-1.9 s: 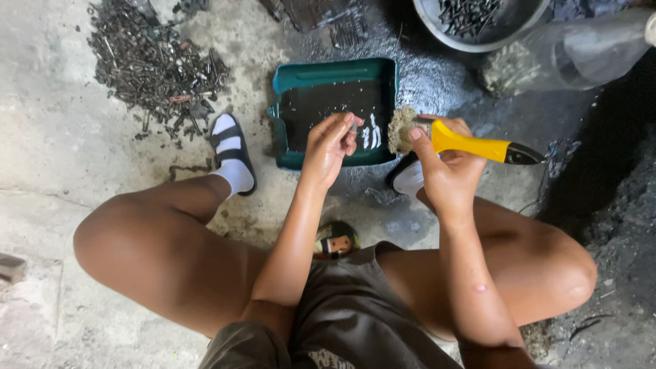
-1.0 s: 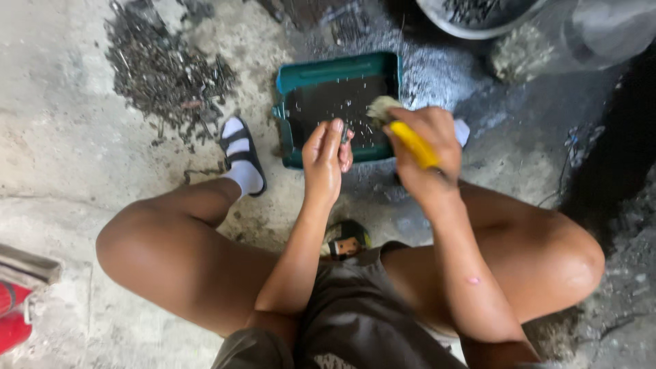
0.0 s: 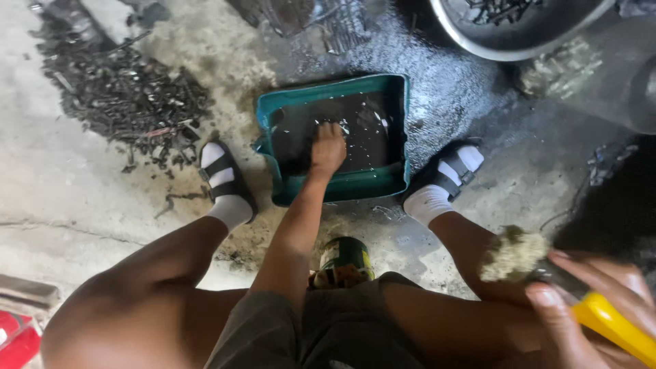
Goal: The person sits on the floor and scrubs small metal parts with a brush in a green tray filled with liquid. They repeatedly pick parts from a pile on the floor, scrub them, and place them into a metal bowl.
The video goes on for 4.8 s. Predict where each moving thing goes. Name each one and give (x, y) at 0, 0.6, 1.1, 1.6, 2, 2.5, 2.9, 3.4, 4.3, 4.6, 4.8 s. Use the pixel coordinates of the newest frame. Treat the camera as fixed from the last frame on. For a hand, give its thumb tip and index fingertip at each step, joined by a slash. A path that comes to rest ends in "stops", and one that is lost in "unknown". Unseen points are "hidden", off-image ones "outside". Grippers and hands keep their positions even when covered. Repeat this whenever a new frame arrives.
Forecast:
yellow-handled paintbrush: (605, 316) (611, 308) (446, 209) (443, 247) (457, 258) (466, 262) (501, 267) (462, 278) (427, 288) (445, 285) (448, 266)
small metal bolt: hidden hidden (365, 161) (364, 191) (374, 200) (348, 210) (375, 206) (367, 201) (355, 211) (364, 214) (370, 197)
left hand: (343, 134)/(339, 120) (351, 128)/(349, 114) (368, 169)/(374, 161) (369, 194)/(375, 190) (369, 207)/(381, 202) (367, 207)/(372, 188) (370, 202)/(388, 194) (367, 197)/(379, 187) (362, 199)/(367, 203) (361, 198)/(368, 203) (361, 189)/(368, 198)
right hand: (532, 282)/(558, 266) (524, 281)/(541, 254) (407, 207)/(416, 195) (410, 230)/(423, 227) (427, 239)/(443, 240) (422, 248)/(441, 239) (444, 250)/(456, 237) (415, 253)/(432, 247) (402, 260)/(418, 260) (412, 257)/(429, 262) (408, 246)/(422, 254)

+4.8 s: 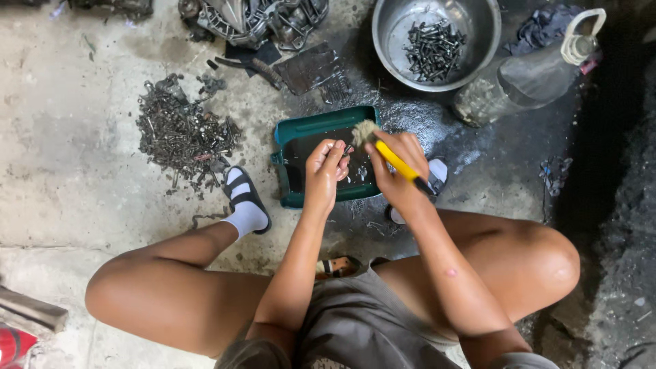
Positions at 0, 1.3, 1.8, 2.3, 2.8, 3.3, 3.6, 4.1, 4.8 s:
yellow-handled paintbrush: (392, 158) (488, 136) (389, 159) (378, 154) (370, 148) (366, 154) (365, 157) (363, 167) (358, 162)
handful of small metal bolts: hidden hidden hidden hidden hidden hidden hidden (169, 138) (195, 126)
left hand: (340, 144)/(345, 152) (342, 121)/(358, 126) (281, 150)/(287, 152) (200, 150)/(198, 152) (173, 141)/(156, 127) (188, 136)/(165, 128) (189, 127)/(165, 126) (185, 128)/(172, 126) (189, 113)/(194, 109)
right hand: (365, 150)/(371, 142) (452, 123)/(457, 115) (369, 162)/(376, 155) (363, 162)/(368, 153) (357, 154)/(360, 148) (354, 160)/(358, 153) (355, 163)/(357, 156) (355, 172)/(355, 165) (350, 168)/(351, 160)

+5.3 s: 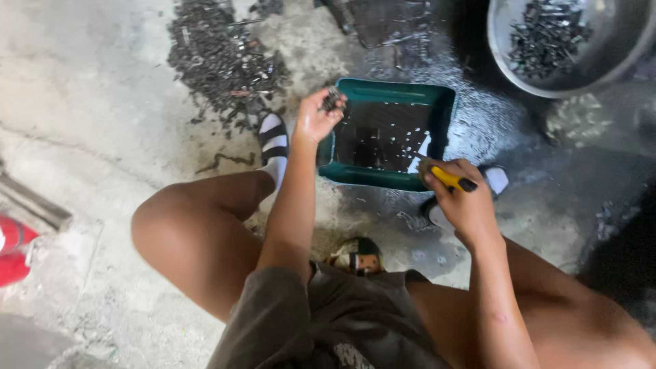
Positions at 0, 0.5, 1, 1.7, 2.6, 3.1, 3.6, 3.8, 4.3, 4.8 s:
yellow-handled paintbrush: (444, 176) (412, 207) (407, 196) (457, 155) (411, 142) (436, 131) (463, 156) (466, 164) (486, 168) (460, 118)
handful of small metal bolts: (330, 101) (185, 47) (197, 32) (358, 128) (351, 134) (362, 146) (398, 164) (400, 153) (403, 141) (403, 134)
left hand: (328, 82)/(337, 83) (163, 13)/(168, 13) (187, 8)/(198, 5) (347, 107)/(374, 100) (352, 108)/(368, 111) (365, 117)/(380, 123) (414, 123)/(419, 138) (419, 121)/(424, 128) (416, 111)/(431, 117) (409, 104)/(415, 116)
right hand: (429, 179)/(432, 167) (400, 211)/(402, 198) (394, 198)/(394, 186) (424, 151)/(432, 138) (400, 144)/(410, 114) (409, 122)/(410, 116) (424, 162)/(425, 146) (425, 170)/(427, 152) (446, 174)/(449, 150) (438, 133)/(436, 116)

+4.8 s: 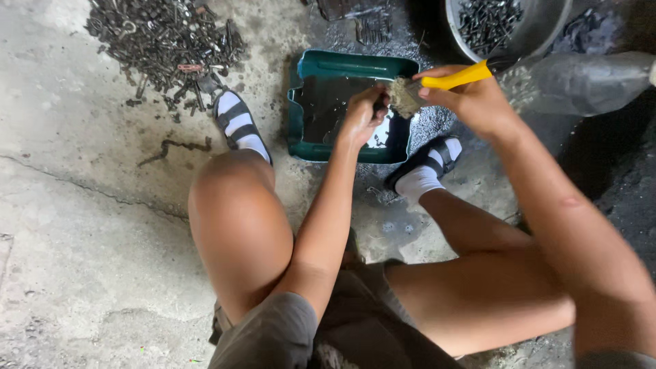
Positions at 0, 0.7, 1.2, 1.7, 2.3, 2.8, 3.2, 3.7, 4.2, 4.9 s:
yellow-handled paintbrush: (443, 81) (383, 118) (398, 111) (415, 135) (403, 119) (377, 129) (387, 132) (396, 136) (384, 103) (388, 133)
handful of small metal bolts: (379, 105) (342, 123) (344, 128) (364, 130) (361, 133) (341, 128) (345, 132) (353, 132) stops
left hand: (383, 74)/(390, 86) (335, 97)/(343, 108) (349, 108)/(351, 116) (370, 106)/(365, 122) (362, 117)/(367, 117) (340, 111)/(347, 117) (350, 113)/(357, 117) (355, 106)/(357, 120) (350, 118)/(350, 129) (358, 119)/(363, 117)
right hand: (423, 97)/(419, 81) (383, 112)/(383, 84) (385, 113)/(381, 105) (399, 145)/(388, 132) (386, 123)/(380, 110) (369, 130)/(365, 118) (372, 140)/(364, 130) (384, 144)/(371, 129) (382, 115)/(374, 86) (374, 141)/(365, 132)

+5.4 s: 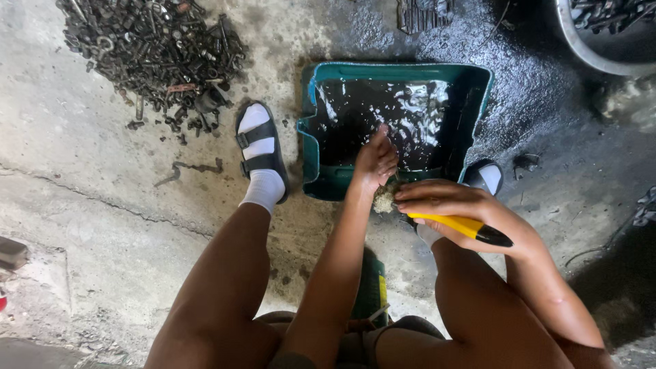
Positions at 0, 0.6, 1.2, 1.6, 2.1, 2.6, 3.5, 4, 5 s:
yellow-handled paintbrush: (443, 219) (443, 197) (430, 138) (420, 146) (441, 139) (468, 208) (490, 250) (471, 168) (416, 134)
handful of small metal bolts: (386, 162) (392, 154) (370, 149) (366, 149) (364, 147) (387, 156) (402, 160) (384, 157) (355, 149)
left hand: (389, 119)/(388, 147) (398, 131)/(398, 146) (357, 118)/(387, 131) (358, 117)/(381, 131) (366, 129)/(372, 128) (392, 120)/(396, 143) (412, 135)/(416, 150) (390, 124)/(380, 147) (352, 119)/(358, 134)
right hand: (423, 226)/(403, 208) (421, 204)/(407, 186) (425, 145)/(430, 104) (419, 130)/(425, 99) (429, 129)/(421, 119) (461, 221)/(447, 220) (473, 267)/(459, 262) (451, 171)/(444, 158) (390, 126)/(392, 99)

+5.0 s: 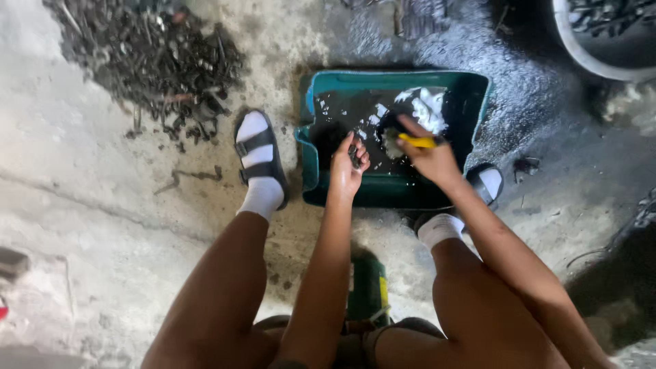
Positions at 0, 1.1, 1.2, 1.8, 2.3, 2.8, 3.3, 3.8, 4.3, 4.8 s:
yellow-handled paintbrush: (415, 141) (456, 252) (452, 244) (430, 133) (420, 145) (425, 154) (457, 139) (423, 157) (437, 141) (431, 153)
handful of small metal bolts: (355, 155) (385, 168) (385, 165) (370, 146) (357, 149) (375, 154) (383, 145) (360, 137) (366, 143) (360, 139)
left hand: (351, 125)/(357, 141) (388, 127)/(383, 161) (390, 124)/(390, 153) (368, 130)/(378, 122) (361, 130)/(364, 129) (379, 140)/(388, 132) (381, 139)/(390, 138) (355, 130)/(362, 131) (360, 132)/(368, 136) (359, 134)/(368, 127)
right hand: (389, 133)/(391, 106) (422, 255)/(415, 245) (422, 244)/(414, 235) (418, 130)/(419, 113) (419, 145)/(404, 117) (403, 155)/(406, 143) (433, 131)/(440, 121) (402, 154)/(402, 137) (422, 138)/(425, 120) (407, 148)/(406, 131)

